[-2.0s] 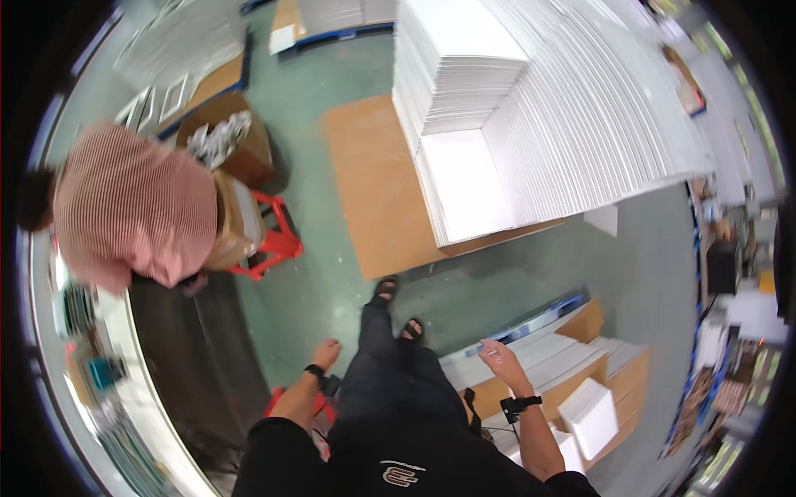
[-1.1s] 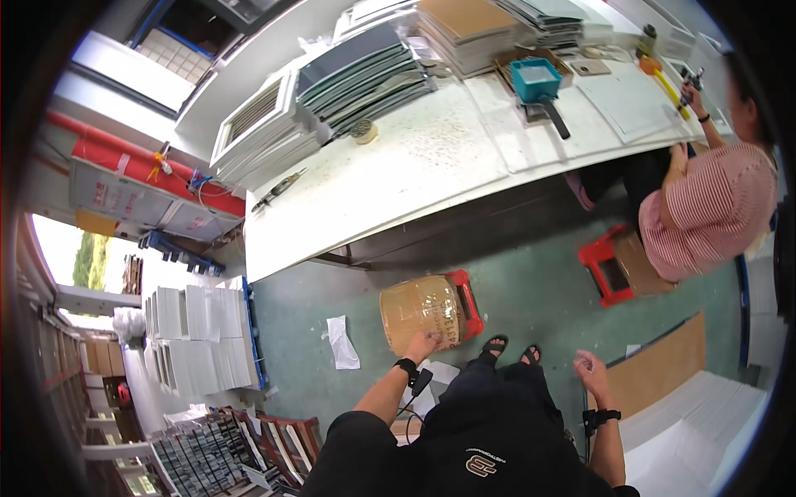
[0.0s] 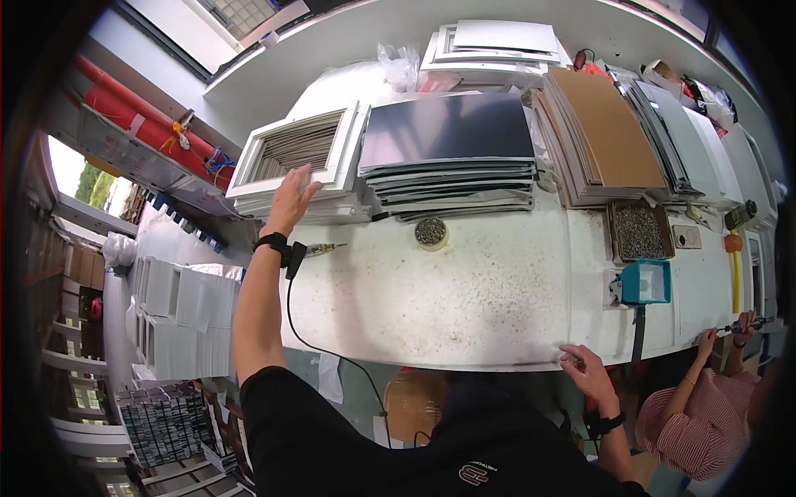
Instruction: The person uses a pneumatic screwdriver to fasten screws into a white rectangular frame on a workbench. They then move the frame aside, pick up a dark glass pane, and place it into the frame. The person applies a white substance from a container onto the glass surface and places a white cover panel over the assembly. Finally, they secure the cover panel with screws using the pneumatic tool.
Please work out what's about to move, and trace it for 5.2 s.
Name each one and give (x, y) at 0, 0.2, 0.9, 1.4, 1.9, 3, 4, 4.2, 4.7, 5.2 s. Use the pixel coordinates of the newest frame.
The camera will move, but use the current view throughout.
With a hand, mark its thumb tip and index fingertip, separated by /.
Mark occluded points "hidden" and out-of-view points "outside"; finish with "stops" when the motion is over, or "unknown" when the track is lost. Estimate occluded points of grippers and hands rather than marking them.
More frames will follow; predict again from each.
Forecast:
white rectangular frame: (296, 149) (294, 142) (347, 283) (418, 305) (420, 298) stops
dark glass pane: (445, 129) (445, 129) (445, 129) (445, 129) (445, 129) (455, 127) (457, 128) (458, 117) (459, 107) (457, 109)
left hand: (316, 185)/(308, 167) (319, 173)/(312, 156) (413, 365)/(421, 327) (468, 361)/(477, 339) (428, 237)/(413, 205) (395, 174)/(381, 157) (501, 182)/(501, 152) (500, 180)/(498, 152) (443, 127)/(456, 130) (439, 133)/(447, 142)
right hand: (565, 365)/(564, 349) (551, 346)/(550, 329) (551, 308)/(546, 296) (563, 319)/(558, 306) (556, 175)/(553, 172) (539, 145)/(542, 152) (543, 130)/(548, 136) (543, 107)/(547, 112) (542, 99)/(543, 107) (530, 85)/(533, 92)

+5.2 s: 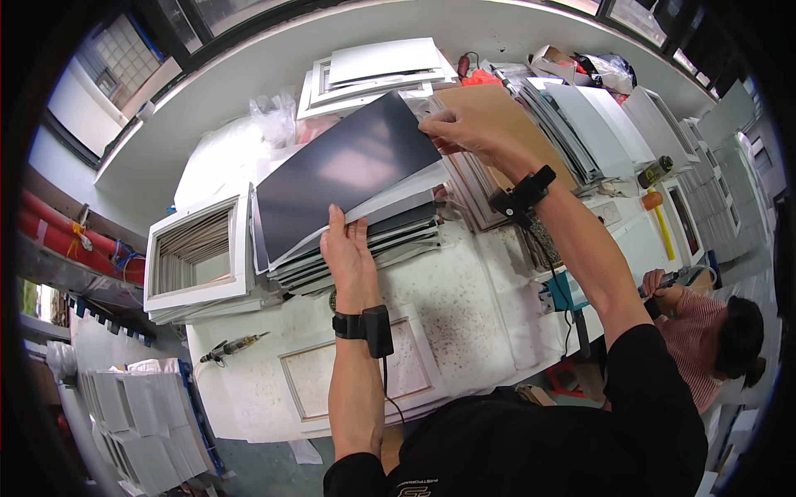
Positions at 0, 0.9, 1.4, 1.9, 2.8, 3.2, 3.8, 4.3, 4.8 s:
dark glass pane: (346, 171) (436, 90) (428, 301) (367, 362) stops
white separator paper sheet: (392, 199) (325, 154) hidden hidden hidden hidden hidden hidden hidden
left hand: (332, 206)/(342, 214) (311, 129)/(318, 129) (281, 365)/(288, 357) (293, 405)/(287, 401) (292, 405)/(287, 399) (293, 404)/(287, 398) (325, 394)/(307, 381) (402, 362)/(388, 334) (453, 361)/(439, 327)
right hand: (423, 127)/(426, 131) (563, 125)/(552, 117) (530, 289)/(521, 279) (427, 347)/(421, 343) (413, 355)/(408, 350) (412, 354)/(413, 356) (423, 366)/(451, 365) (424, 366)/(449, 375) (533, 347)/(544, 342)

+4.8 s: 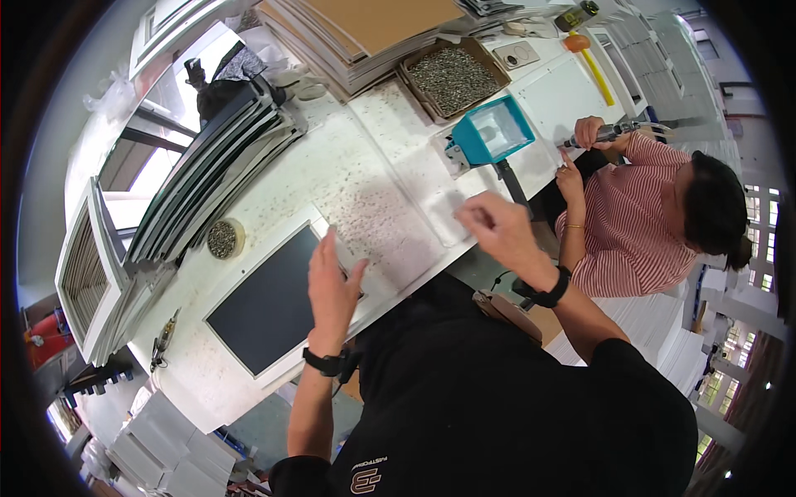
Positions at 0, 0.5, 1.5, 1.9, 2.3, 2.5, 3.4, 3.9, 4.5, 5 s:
teal glue roller applicator: (493, 132) (488, 131) (338, 225) (334, 232) (316, 243) (279, 266) (238, 256) (357, 252) (258, 336) (223, 328)
left hand: (362, 261)/(330, 227) (458, 173)/(435, 135) (254, 363)/(238, 363) (246, 357)/(228, 360) (247, 356)/(229, 359) (248, 355)/(230, 359) (246, 353)/(229, 357) (242, 352)/(227, 355) (235, 377)/(221, 373) (240, 357)/(223, 360)
right hand: (453, 222)/(466, 212) (490, 177)/(502, 176) (383, 223)/(387, 211) (372, 229)/(376, 218) (356, 238)/(353, 226) (318, 258)/(310, 244) (284, 266)/(287, 248) (397, 253)/(395, 241) (295, 323)/(285, 311) (260, 316)/(254, 305)

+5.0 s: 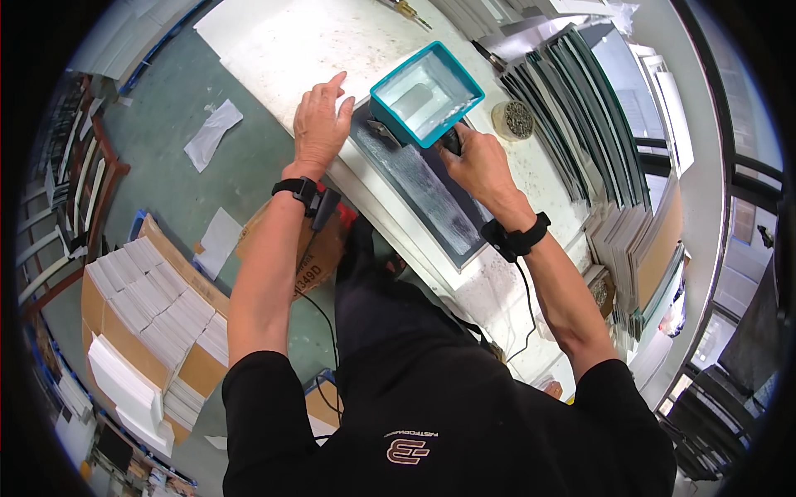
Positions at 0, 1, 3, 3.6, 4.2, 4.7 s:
teal glue roller applicator: (425, 96) (601, 352) (582, 340) stops
white cover panel with brown back: hidden (654, 269) (679, 274) (664, 261) (654, 248) (656, 246)
left hand: (348, 100)/(344, 75) (320, 91)/(318, 73) (658, 270)/(667, 272) (636, 273)/(641, 274) (628, 244)/(623, 225) (630, 235)/(622, 225)
right hand: (441, 152)/(452, 145) (576, 362)/(570, 367) (572, 379)/(578, 371) (641, 313)/(633, 308) (639, 307)/(631, 305) (642, 305)/(634, 301)

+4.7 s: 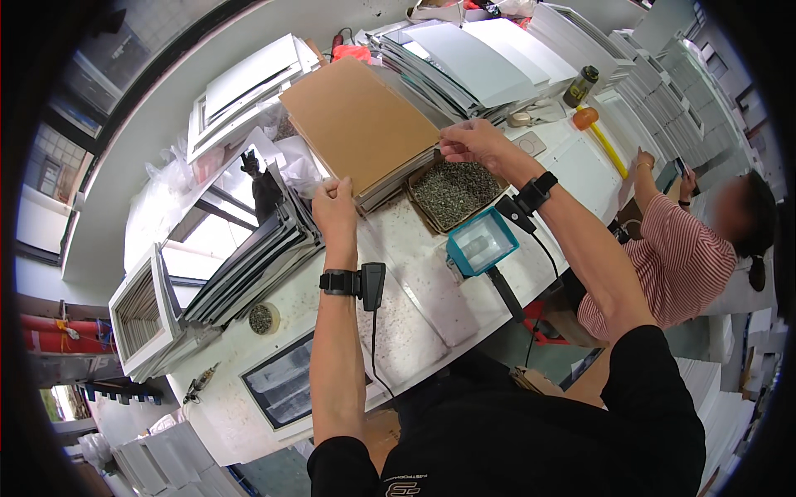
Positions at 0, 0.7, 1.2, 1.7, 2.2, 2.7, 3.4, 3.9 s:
white cover panel with brown back: (358, 122) (414, 144) (331, 359) (350, 411) (371, 402) (354, 428) (301, 386) (300, 377)
left hand: (344, 178)/(341, 184) (377, 296)/(363, 281) (309, 456)/(321, 445) (297, 447)/(303, 433) (307, 425)/(312, 410) (288, 445)/(310, 426) (273, 433)/(265, 424) (276, 428)/(267, 421)
right hand: (441, 129)/(442, 138) (508, 214)/(498, 202) (479, 335)/(448, 332) (447, 360)/(428, 352) (483, 361)/(481, 348) (437, 401)/(426, 394) (362, 358)/(362, 327) (355, 345)/(355, 315)

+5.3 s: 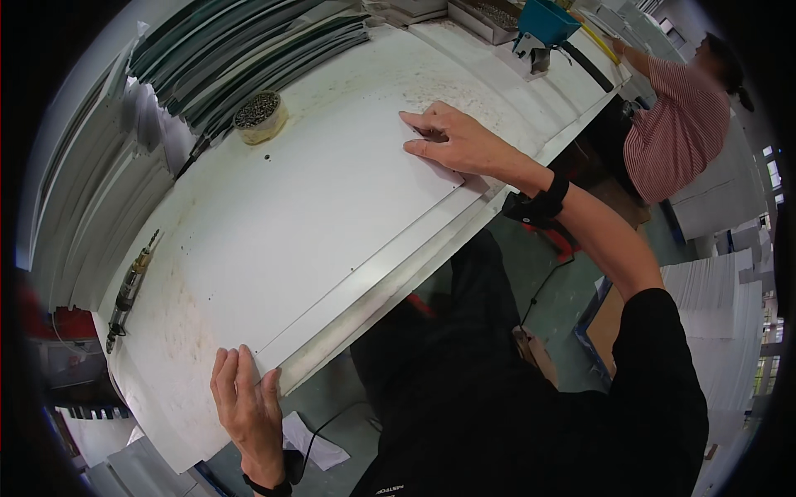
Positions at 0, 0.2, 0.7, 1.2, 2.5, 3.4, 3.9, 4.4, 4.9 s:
white cover panel with brown back: (321, 236) (299, 249) (292, 231) (304, 227) (303, 222) (311, 223) stops
pneumatic screwdriver: (131, 288) (131, 288) (131, 288) (131, 288) (131, 288) (131, 288) (127, 300) (100, 297) outside
left hand: (269, 374)/(244, 350) (254, 386)/(229, 363) (348, 207)/(345, 142) (368, 169)/(354, 117) (215, 268)/(187, 230) (273, 392)/(249, 356) (259, 393)/(253, 366) (256, 380)/(246, 355) (216, 288)/(213, 274)
right hand: (409, 149)/(404, 120) (390, 167)/(388, 133) (387, 171)/(387, 130) (428, 209)/(397, 147) (413, 232)/(362, 189) (240, 301)/(196, 232) (143, 286)/(127, 281) (119, 297)/(111, 285) outside

